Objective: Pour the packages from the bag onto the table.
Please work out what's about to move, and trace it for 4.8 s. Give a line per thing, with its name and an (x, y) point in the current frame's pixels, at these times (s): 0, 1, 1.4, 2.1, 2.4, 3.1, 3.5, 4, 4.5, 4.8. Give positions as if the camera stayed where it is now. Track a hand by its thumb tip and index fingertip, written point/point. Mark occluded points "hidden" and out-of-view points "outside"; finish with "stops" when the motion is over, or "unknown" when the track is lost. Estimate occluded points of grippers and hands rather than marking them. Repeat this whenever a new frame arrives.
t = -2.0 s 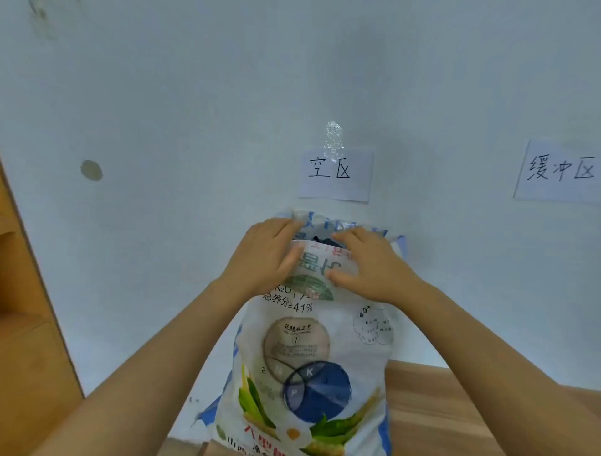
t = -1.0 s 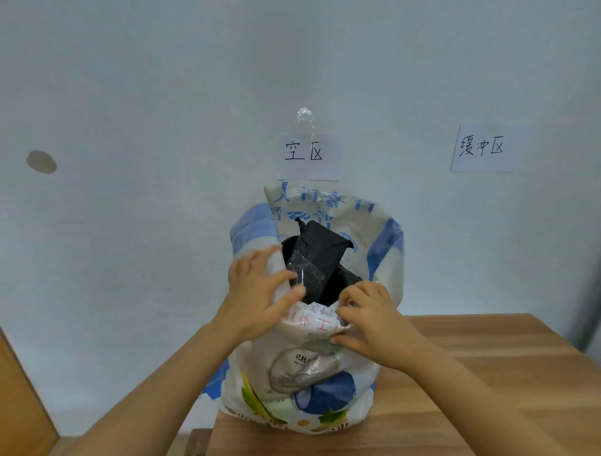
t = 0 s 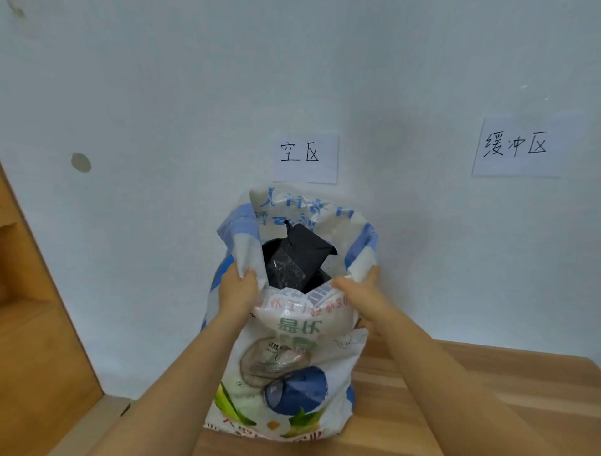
white printed woven sack: (289, 324) (271, 297) (336, 324) (385, 336) (374, 338) (374, 332) (372, 330) (352, 342) (347, 340) (360, 325)
long flat black package with label: (299, 256) (346, 268) (423, 329) outside outside outside outside stops
crumpled black package with label: hidden hidden hidden (491, 431) (499, 440) (521, 405) (532, 404) stops
left hand: (248, 272)/(246, 265) (330, 238)/(331, 224) (417, 317)/(421, 287) (458, 362)/(434, 327) (455, 374)/(427, 338) (461, 365)/(432, 343) (422, 333)/(412, 319) (293, 264)/(270, 261) (283, 262)/(288, 279) (302, 240)/(304, 260)
right hand: (330, 280)/(375, 264) (351, 327)/(364, 323) (430, 310)/(421, 310) (481, 342)/(464, 348) outside outside/(537, 438) (486, 351)/(478, 362) (455, 344)/(464, 350) (457, 365)/(464, 364) (464, 369)/(467, 366)

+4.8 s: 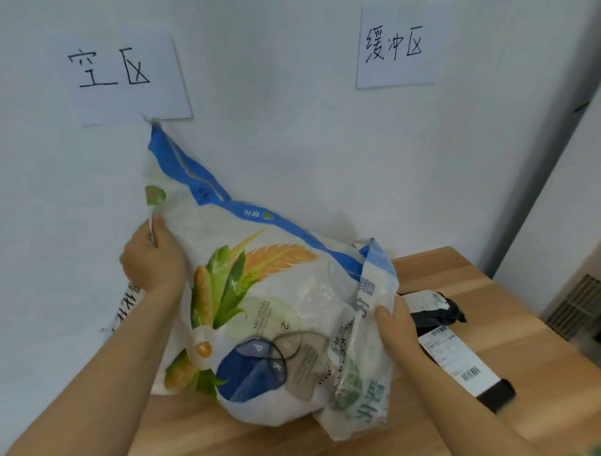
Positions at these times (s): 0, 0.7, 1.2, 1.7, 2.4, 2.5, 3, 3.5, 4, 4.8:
white printed woven sack: (268, 306) (317, 288) (324, 320) (290, 321) (281, 308) (276, 288) (294, 283) (301, 283) (298, 273) (297, 269)
left hand: (149, 216)/(164, 244) (338, 203)/(328, 191) (318, 233)/(310, 214) (160, 294)/(127, 305) (148, 276)/(155, 256) (140, 236)/(147, 216) (152, 187)/(160, 171) (149, 173)/(159, 161) (144, 156)/(152, 144) (152, 153)/(145, 139)
right hand: (381, 308)/(382, 301) (386, 345)/(403, 338) (325, 199)/(328, 211) (305, 210)/(301, 210) (339, 195)/(336, 195) (355, 178)/(351, 176) (406, 184)/(398, 182) (405, 175)/(398, 171) (400, 159)/(391, 153) (396, 150)/(383, 156)

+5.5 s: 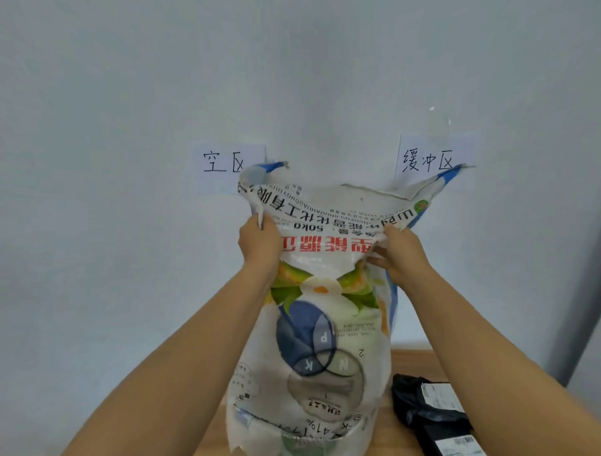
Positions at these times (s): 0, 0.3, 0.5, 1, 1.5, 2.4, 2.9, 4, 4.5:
white printed woven sack: (321, 315) (317, 306) (317, 308) (319, 334) (333, 324) (334, 333) (338, 341) (357, 306) (350, 316)
rectangular black package with label: hidden (239, 454) (230, 432) (236, 425) stops
left hand: (260, 215)/(271, 218) (264, 204)/(277, 206) (264, 219)/(276, 219) (264, 256)/(264, 252) (280, 223)/(287, 224) (290, 244)/(289, 236) (298, 263)/(299, 259) (322, 241)/(326, 237) (307, 243)/(314, 240)
right hand: (384, 231)/(378, 224) (382, 224)/(378, 215) (380, 223)/(376, 215) (368, 238)/(368, 247) (379, 218)/(374, 221) (384, 247)/(379, 248) (371, 255)/(364, 257) (393, 226)/(385, 230) (406, 216)/(392, 239)

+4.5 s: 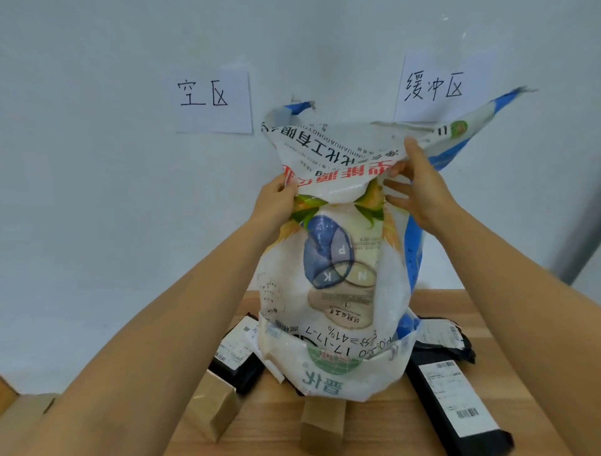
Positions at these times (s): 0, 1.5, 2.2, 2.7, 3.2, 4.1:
white printed woven sack: (340, 254) (367, 248) (371, 229) (384, 240) (373, 230) (416, 232)
black box with green stripes: hidden hidden hidden (437, 438) (420, 410) (420, 410)
left hand: (294, 178)/(302, 176) (336, 186)/(334, 210) (320, 157)/(328, 115) (445, 301)/(408, 217) (408, 350)/(392, 290) (365, 246)/(340, 229)
right hand: (403, 143)/(387, 170) (386, 205)/(404, 131) (403, 97)/(414, 110) (434, 123)/(437, 132) (439, 144)/(430, 145) (464, 240)/(514, 190)

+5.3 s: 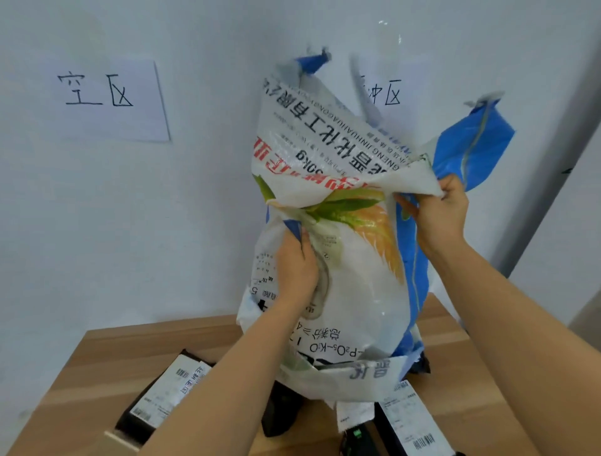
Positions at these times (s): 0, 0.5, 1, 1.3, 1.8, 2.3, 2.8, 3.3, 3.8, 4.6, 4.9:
white printed woven sack: (343, 235) (361, 258) (371, 281) (377, 284) (387, 288) (402, 283) (388, 276) (334, 281) (330, 290) (327, 219) (325, 227)
black box with green stripes: (359, 442) (359, 442) outside outside outside outside outside stops
cardboard box with white side: (353, 413) (347, 425) stops
left hand: (300, 227)/(309, 245) (309, 250)/(323, 202) (324, 263)/(331, 223) (325, 270)/(336, 232) (334, 274)/(342, 235) (344, 278)/(354, 238) (330, 280)/(348, 237) (276, 291)/(278, 246) (285, 320)/(288, 269) (335, 295)/(323, 231) (332, 296)/(324, 229)
right hand: (413, 193)/(432, 194) (439, 286)/(488, 244) outside outside outside outside (383, 337)/(420, 306) (347, 281)/(360, 280) (339, 272)/(393, 223) (378, 163)/(397, 169) (376, 169)/(394, 175)

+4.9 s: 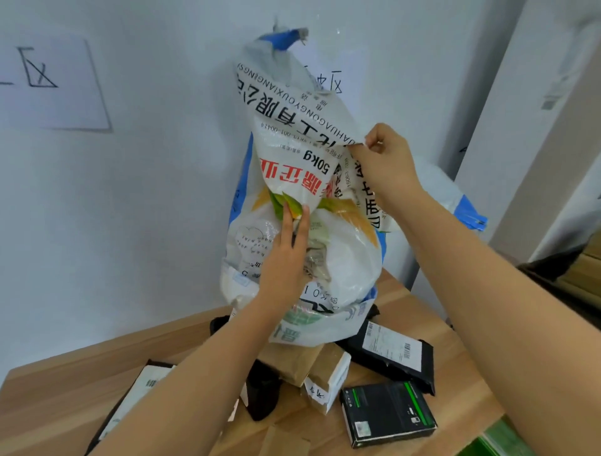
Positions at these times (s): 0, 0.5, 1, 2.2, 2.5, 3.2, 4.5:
white printed woven sack: (305, 202) (295, 203) (277, 207) (263, 181) (266, 201) (274, 233) (276, 248)
slim dark box with white label: hidden hidden hidden (229, 351) (237, 350) (194, 384) (194, 384)
left hand: (311, 268)/(303, 205) (309, 270)/(288, 206) (293, 265)/(272, 203) (294, 234)/(274, 174) (284, 253)/(274, 194) (175, 192)/(165, 175) (247, 210)/(232, 213)
right hand: (350, 145)/(368, 148) (333, 151)/(346, 152) (320, 149)/(331, 152) (299, 136)/(292, 144) (295, 157)/(290, 165) (297, 193)/(288, 189) (300, 221)/(329, 222)

